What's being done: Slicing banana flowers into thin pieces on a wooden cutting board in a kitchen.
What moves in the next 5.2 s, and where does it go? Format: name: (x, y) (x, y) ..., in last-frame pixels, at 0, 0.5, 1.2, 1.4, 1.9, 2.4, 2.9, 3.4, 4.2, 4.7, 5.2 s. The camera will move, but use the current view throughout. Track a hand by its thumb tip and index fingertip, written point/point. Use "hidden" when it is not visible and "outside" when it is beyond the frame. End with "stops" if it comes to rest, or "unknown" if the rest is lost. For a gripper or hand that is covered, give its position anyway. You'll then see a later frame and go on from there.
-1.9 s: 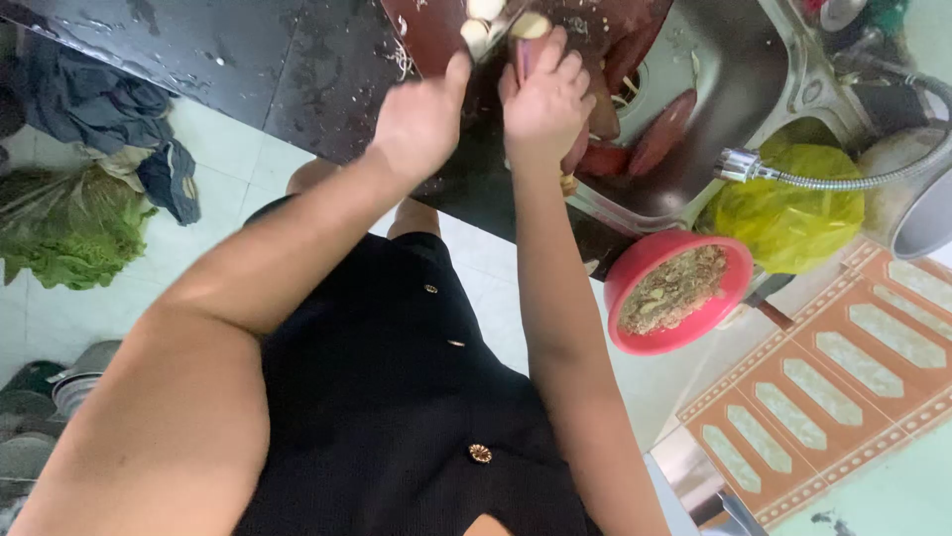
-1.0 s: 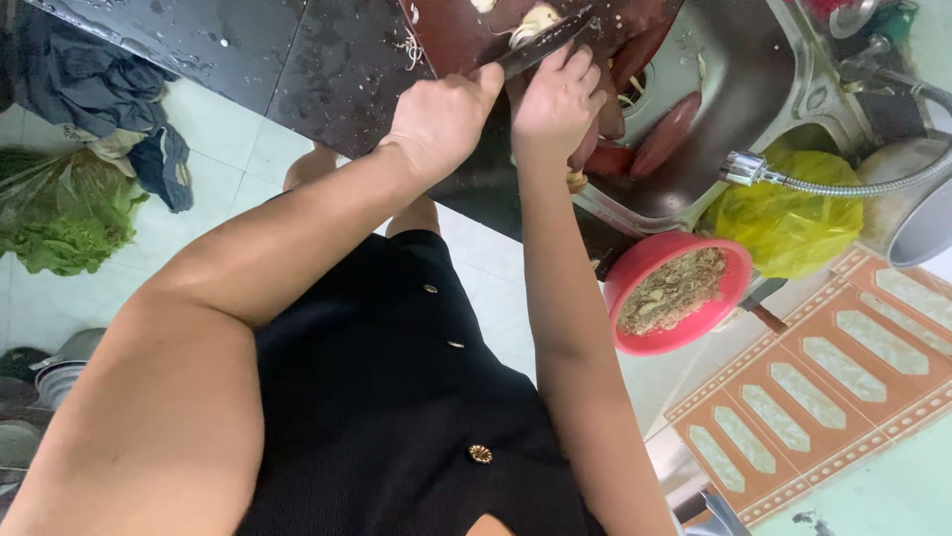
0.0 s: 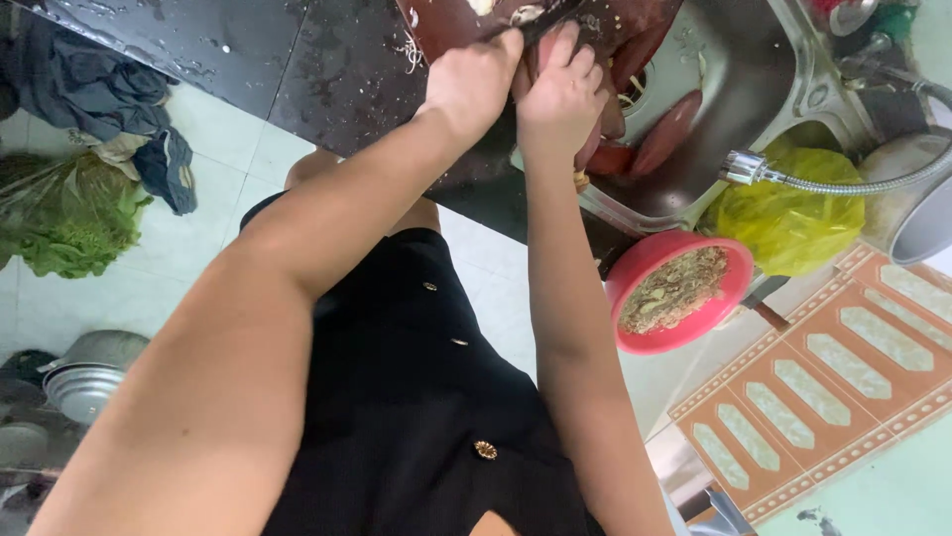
kitchen knife: (538, 24) (551, 34) (553, 38) (560, 29) (558, 24) (527, 22) (564, 37) (579, 32) (568, 23) (544, 28) (503, 23)
purple banana flower: (556, 69) (560, 80) (562, 87) (564, 87) (565, 82) (554, 70) (566, 99) (570, 104) (567, 95) (561, 87) (547, 73)
left hand: (498, 60)/(499, 50) (488, 81)/(496, 63) (501, 83)/(502, 74) (504, 77)/(505, 64) (507, 70)/(508, 59) (492, 53)/(494, 37) (502, 84)/(504, 70) (523, 75)/(520, 57) (518, 64)/(516, 50) (498, 60)/(499, 52) (486, 45)/(479, 22)
right hand: (521, 61)/(576, 22) (532, 63)/(579, 29) (538, 64)/(571, 43) (543, 67)/(575, 38) (540, 69)/(576, 30) (520, 71)/(574, 28) (536, 72)/(572, 47) (535, 74)/(567, 57) (531, 70)/(572, 35) (542, 63)/(574, 27) (518, 84)/(563, 32)

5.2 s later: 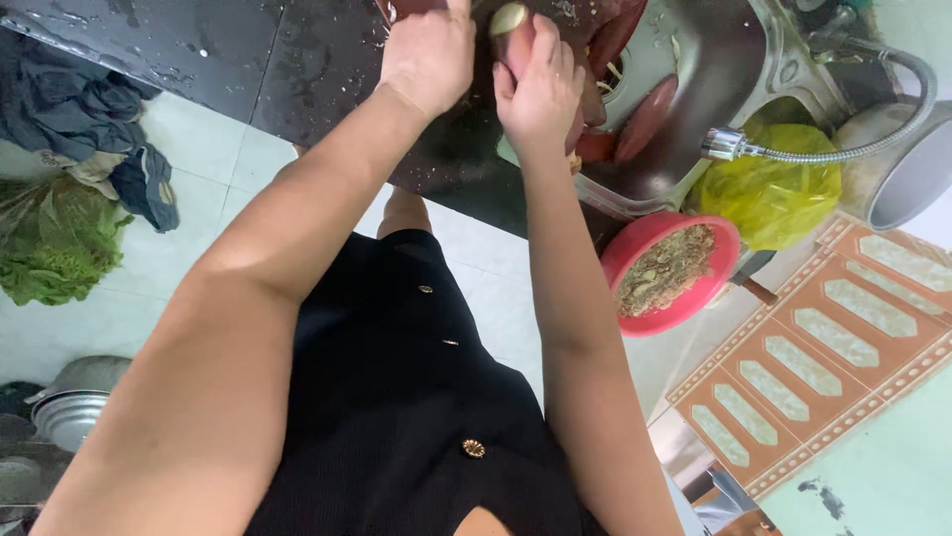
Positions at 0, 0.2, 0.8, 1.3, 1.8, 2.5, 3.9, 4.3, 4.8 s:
kitchen knife: (479, 7) (522, 13) (549, 17) (549, 17) (545, 21) (535, 16) (540, 13) (543, 29) (535, 26)
purple banana flower: (527, 57) (545, 74) (556, 88) stops
left hand: (464, 31)/(456, 8) (478, 58)/(482, 37) (488, 74)/(488, 61) (493, 69)/(489, 53) (493, 67)/(490, 60) (485, 61)/(482, 50) (490, 59)/(492, 44) (478, 82)/(482, 65) (478, 78)/(478, 66)
right hand: (499, 69)/(540, 14) (502, 69)/(546, 17) (515, 68)/(550, 32) (512, 74)/(545, 38) (511, 68)/(546, 34) (510, 64)/(546, 22) (507, 60)/(540, 38) stops

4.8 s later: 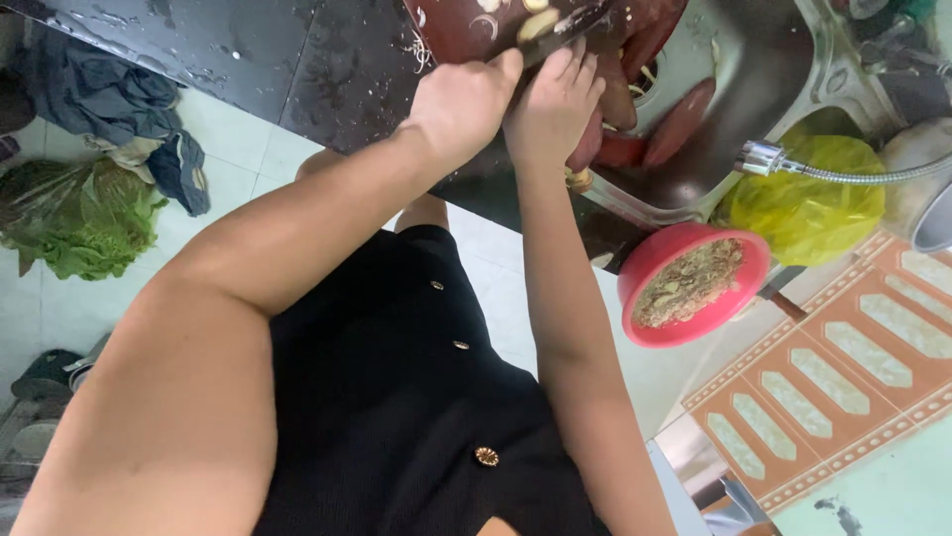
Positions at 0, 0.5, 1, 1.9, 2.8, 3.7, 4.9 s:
kitchen knife: (556, 36) (559, 18) (540, 15) (547, 29) (555, 34) (560, 26) (582, 54)
purple banana flower: (570, 101) (568, 95) (559, 75) (567, 94) (568, 100) (566, 99) (593, 110)
left hand: (496, 87)/(497, 75) (511, 61)/(512, 45) (500, 51)/(500, 35) (492, 79)/(494, 66) (492, 88)/(494, 74) (504, 71)/(507, 52) (518, 100)/(521, 88)
right hand: (529, 70)/(567, 43) (524, 68)/(565, 35) (519, 65)/(563, 28) (522, 67)/(566, 38) (525, 68)/(569, 36) (522, 69)/(563, 41) (547, 88)/(586, 57)

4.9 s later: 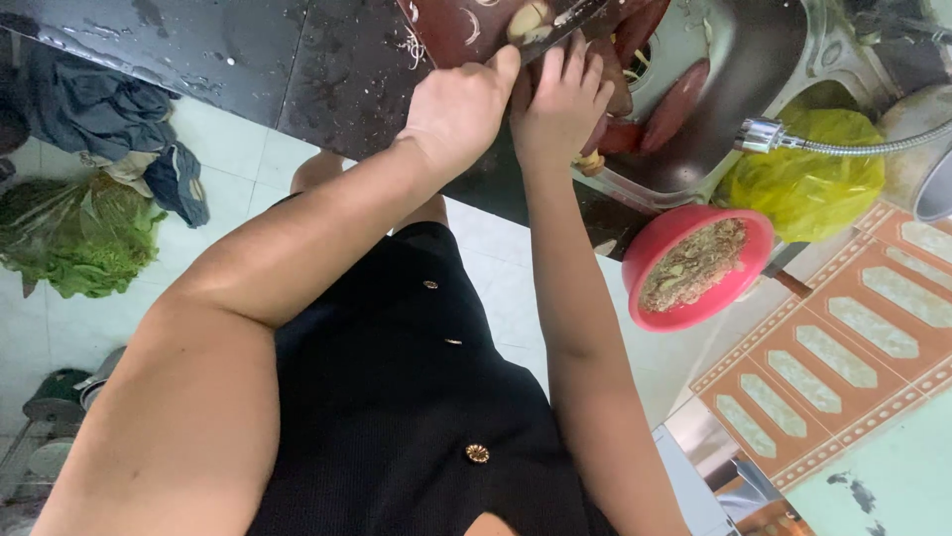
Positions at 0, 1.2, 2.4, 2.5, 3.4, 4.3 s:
kitchen knife: (553, 30) (518, 25) (526, 25) (531, 24) (552, 30) (528, 18)
purple banana flower: (573, 89) (559, 73) (561, 74) (562, 76) (573, 92) (563, 78)
left hand: (491, 82)/(494, 69) (484, 53)/(487, 24) (493, 57)/(496, 36) (502, 49)/(501, 29) (495, 72)/(504, 46) (486, 50)/(488, 24)

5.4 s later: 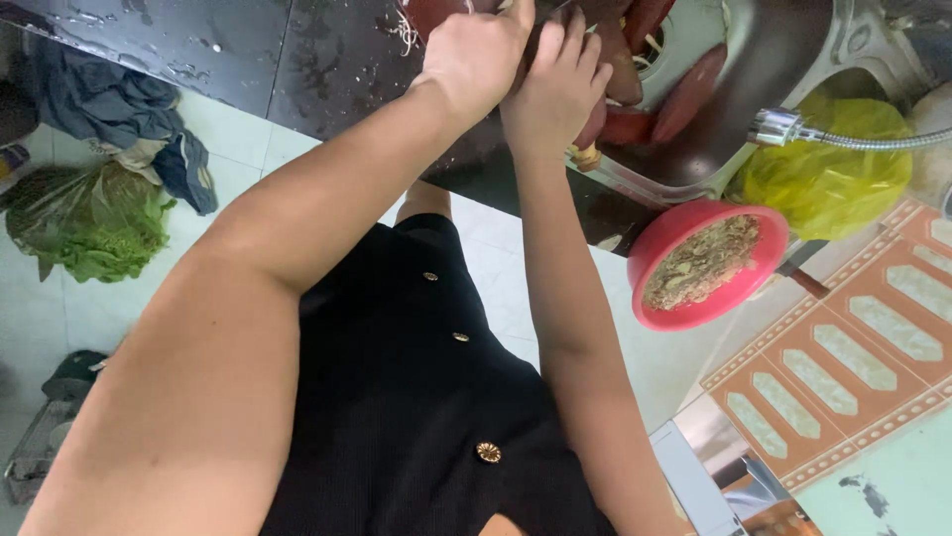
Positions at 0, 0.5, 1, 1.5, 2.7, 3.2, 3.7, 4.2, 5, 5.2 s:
kitchen knife: (547, 7) (534, 2) (546, 15) (559, 15) (500, 6) (544, 24) (559, 13) (539, 12) (552, 23) (551, 28)
purple banana flower: (568, 77) (559, 67) (566, 78) (571, 86) (552, 56) (567, 87) (569, 85) (565, 79) (570, 86) (570, 87)
left hand: (500, 43)/(506, 6) (497, 33)/(499, 13) (478, 61)/(490, 36) (498, 63)/(504, 38) (461, 43)/(468, 8) (471, 80)/(481, 51) (509, 57)/(513, 38) (490, 50)/(498, 24) (488, 71)/(496, 46) (483, 75)/(491, 53)

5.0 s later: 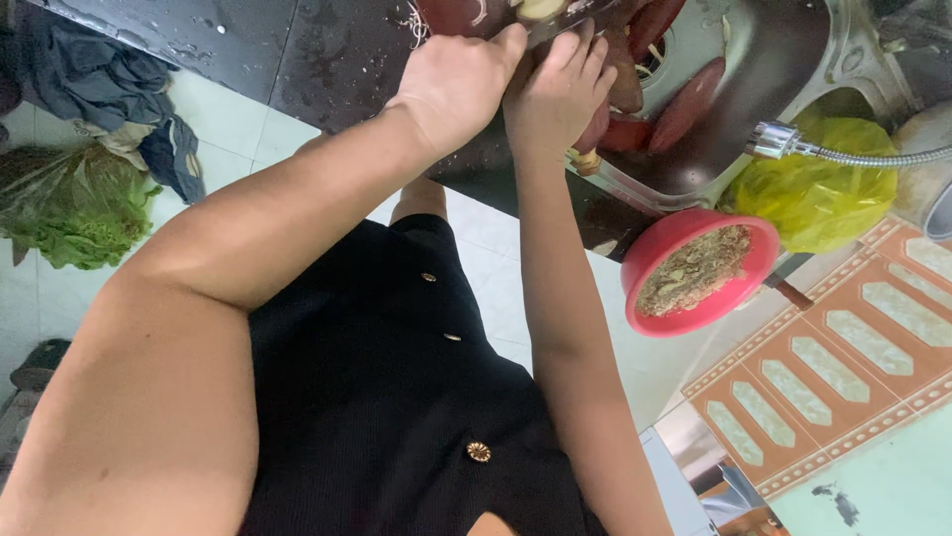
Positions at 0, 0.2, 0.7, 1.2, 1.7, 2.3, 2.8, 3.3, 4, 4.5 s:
kitchen knife: (558, 22) (556, 27) (554, 19) (545, 19) (520, 11) (488, 1) outside outside outside outside
purple banana flower: (573, 86) (573, 88) (574, 84) (573, 87) (563, 64) (567, 42) (559, 49) (576, 46) (586, 69) (582, 75)
left hand: (492, 69)/(501, 43) (487, 73)/(495, 50) (493, 64)/(496, 48) (503, 49)/(506, 26) (476, 25)/(482, 8) (453, 64)/(455, 14) (456, 36)/(424, 24) (462, 37)/(466, 1) (497, 45)/(515, 13) (496, 45)/(501, 43)
right hand: (526, 46)/(572, 28) (526, 52)/(572, 27) (527, 54)/(565, 33) (525, 46)/(570, 19) (528, 40)/(574, 18) (533, 37)/(572, 8) (535, 59)/(559, 6) (545, 49)/(582, 5) (540, 40)/(574, 7) (536, 42)/(568, 12)

